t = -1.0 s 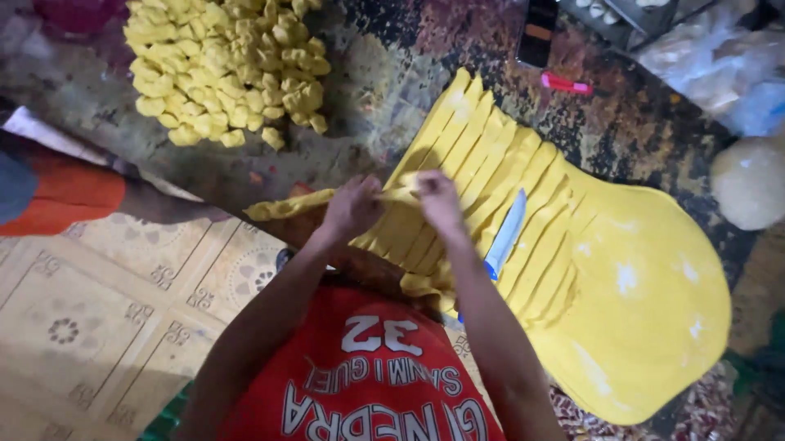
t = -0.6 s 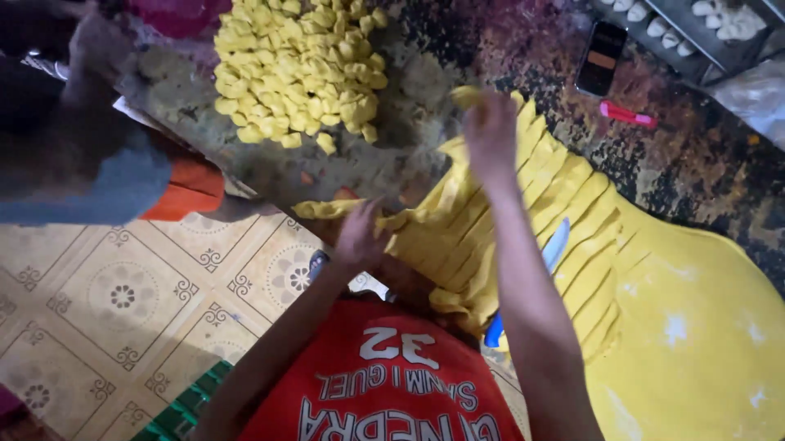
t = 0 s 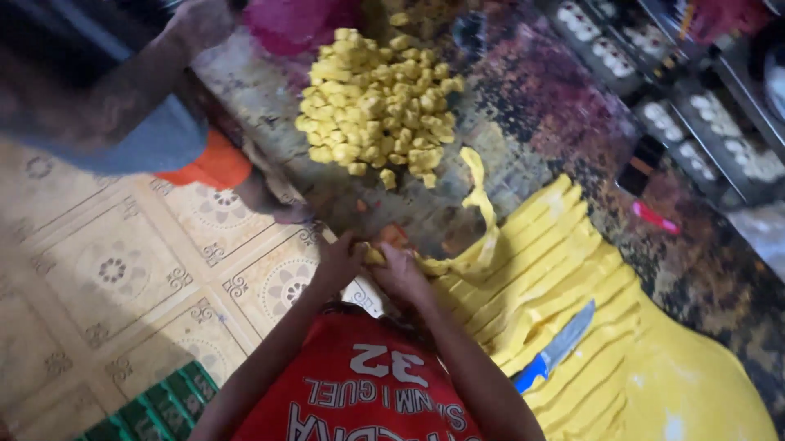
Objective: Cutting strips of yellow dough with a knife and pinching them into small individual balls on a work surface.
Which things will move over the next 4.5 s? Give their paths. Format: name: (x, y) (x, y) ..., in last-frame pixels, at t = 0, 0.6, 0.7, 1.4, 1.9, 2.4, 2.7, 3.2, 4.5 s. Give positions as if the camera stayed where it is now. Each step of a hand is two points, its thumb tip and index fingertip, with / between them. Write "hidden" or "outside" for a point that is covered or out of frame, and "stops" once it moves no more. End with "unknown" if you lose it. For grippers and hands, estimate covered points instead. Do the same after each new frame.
short yellow dough strip: (373, 255) (360, 271) (358, 273) hidden hidden hidden hidden (382, 236) hidden
left hand: (367, 250)/(361, 241) (364, 236)/(360, 253) (363, 219)/(353, 227) (365, 235)/(354, 257) (375, 255)/(364, 259) (372, 215)/(354, 200) (380, 252)/(373, 251) (373, 224)/(358, 200) (380, 213)/(370, 227)
right hand: (369, 273)/(375, 254) (360, 277)/(371, 274) (356, 278)/(365, 273) (360, 275)/(368, 274) (366, 278)/(366, 250) (367, 255)/(376, 249) (381, 275)/(379, 253) (374, 269)/(379, 244) (383, 267)/(379, 266)

